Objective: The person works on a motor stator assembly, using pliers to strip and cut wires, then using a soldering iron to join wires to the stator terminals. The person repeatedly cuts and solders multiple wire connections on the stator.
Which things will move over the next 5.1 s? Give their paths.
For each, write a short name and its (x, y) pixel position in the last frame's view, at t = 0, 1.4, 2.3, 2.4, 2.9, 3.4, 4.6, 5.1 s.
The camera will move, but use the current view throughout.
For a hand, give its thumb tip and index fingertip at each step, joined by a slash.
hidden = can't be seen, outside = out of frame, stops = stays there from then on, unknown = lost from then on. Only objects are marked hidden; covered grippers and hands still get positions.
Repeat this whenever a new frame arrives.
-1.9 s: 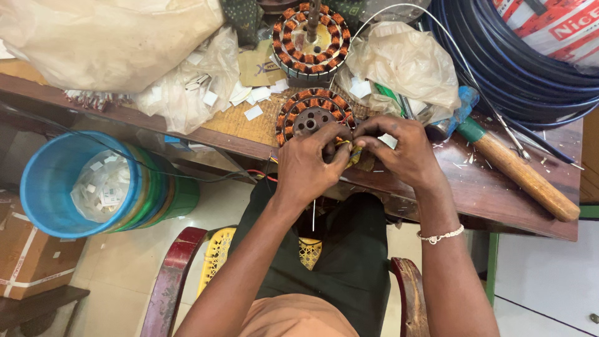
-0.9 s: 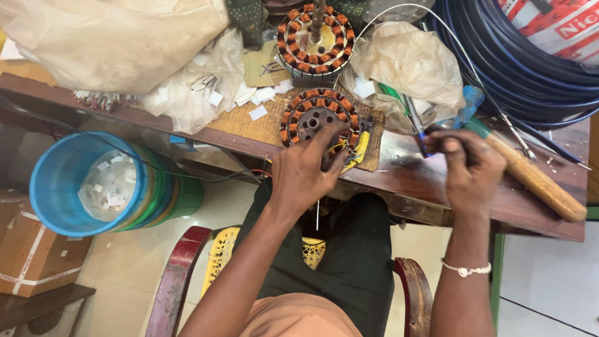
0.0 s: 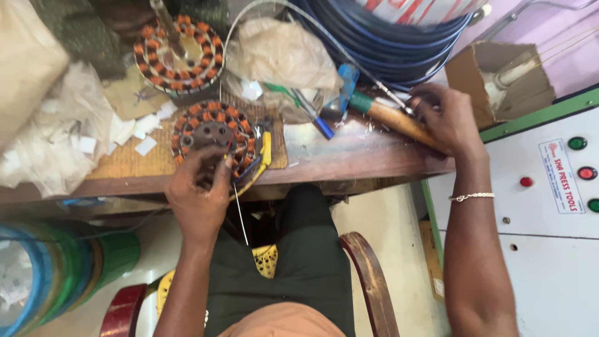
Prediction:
steel scissors: (397, 99) (372, 243) (286, 254) (282, 252) (268, 230) (257, 216) (370, 67) (382, 72)
left hand: (227, 161)/(220, 153) (241, 161)/(234, 147) (243, 164)/(239, 156) (239, 163)/(233, 155) (228, 169)/(229, 162) (230, 176)/(229, 168) (242, 174)/(228, 159) (234, 169)/(226, 161)
right hand: (416, 99)/(417, 93) (380, 276)/(370, 260) (306, 305)/(272, 285) (307, 306)/(269, 285) (277, 290)/(257, 267) (265, 272)/(251, 248) (398, 98)/(406, 91) (398, 98)/(405, 89)

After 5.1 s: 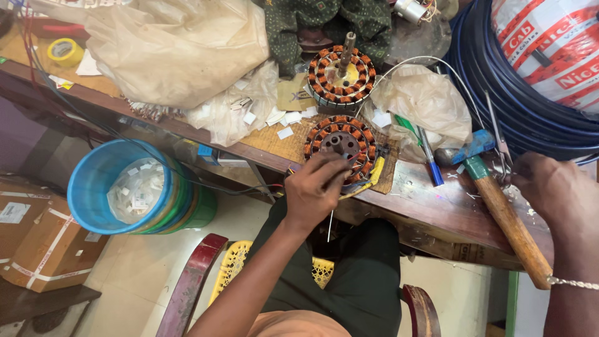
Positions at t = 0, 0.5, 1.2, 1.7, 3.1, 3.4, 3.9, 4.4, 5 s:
steel scissors: (501, 145) (497, 162) stops
copper-wound stator with dark hub and lead wires: (340, 149) (338, 146) (336, 144) (329, 147) stops
left hand: (346, 172)/(346, 162) (343, 164)/(339, 158) (323, 154)/(329, 161) (362, 169)/(365, 147) (352, 164)/(356, 152) (351, 166)/(354, 156) stops
right hand: (511, 174)/(522, 169) (410, 173)/(410, 160) (365, 173)/(359, 162) (375, 163)/(380, 155) (379, 159)/(385, 150) (374, 164)/(374, 153) (368, 161)/(369, 155) (379, 160)/(382, 164) (369, 165)/(369, 159)

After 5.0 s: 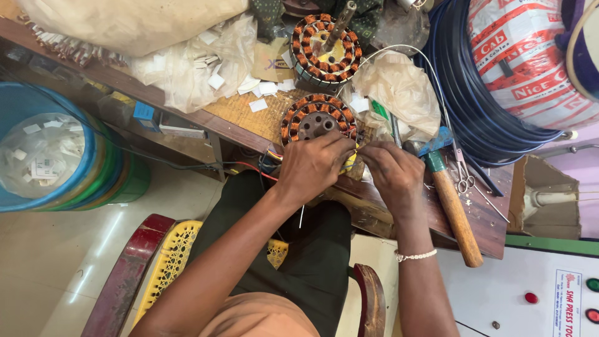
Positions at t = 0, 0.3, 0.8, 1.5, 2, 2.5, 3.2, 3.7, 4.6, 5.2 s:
steel scissors: (460, 157) (460, 157) (460, 157) (460, 157) (460, 157) (460, 157) (459, 169) (421, 225) (369, 180) (368, 188)
copper-wound stator with dark hub and lead wires: (318, 127) (321, 127) (320, 128) (320, 127) (318, 129) (330, 129) (329, 126) (335, 129) (331, 130) (332, 133)
left hand: (345, 154)/(350, 145) (344, 152)/(350, 143) (341, 155)/(353, 141) (338, 156)/(353, 144) (343, 157)/(349, 148) (354, 159)/(360, 146) (360, 149)/(362, 140) (368, 152)/(369, 143) (357, 155)/(359, 145) (357, 158)/(359, 149)
right hand: (361, 153)/(364, 148) (363, 146)/(368, 143) (365, 155)/(369, 142) (371, 148)/(364, 155) (365, 155)/(363, 147) (483, 162)/(469, 167) (475, 195)/(479, 183) (411, 240)/(420, 204) (369, 221)/(387, 195) (365, 229)/(385, 199)

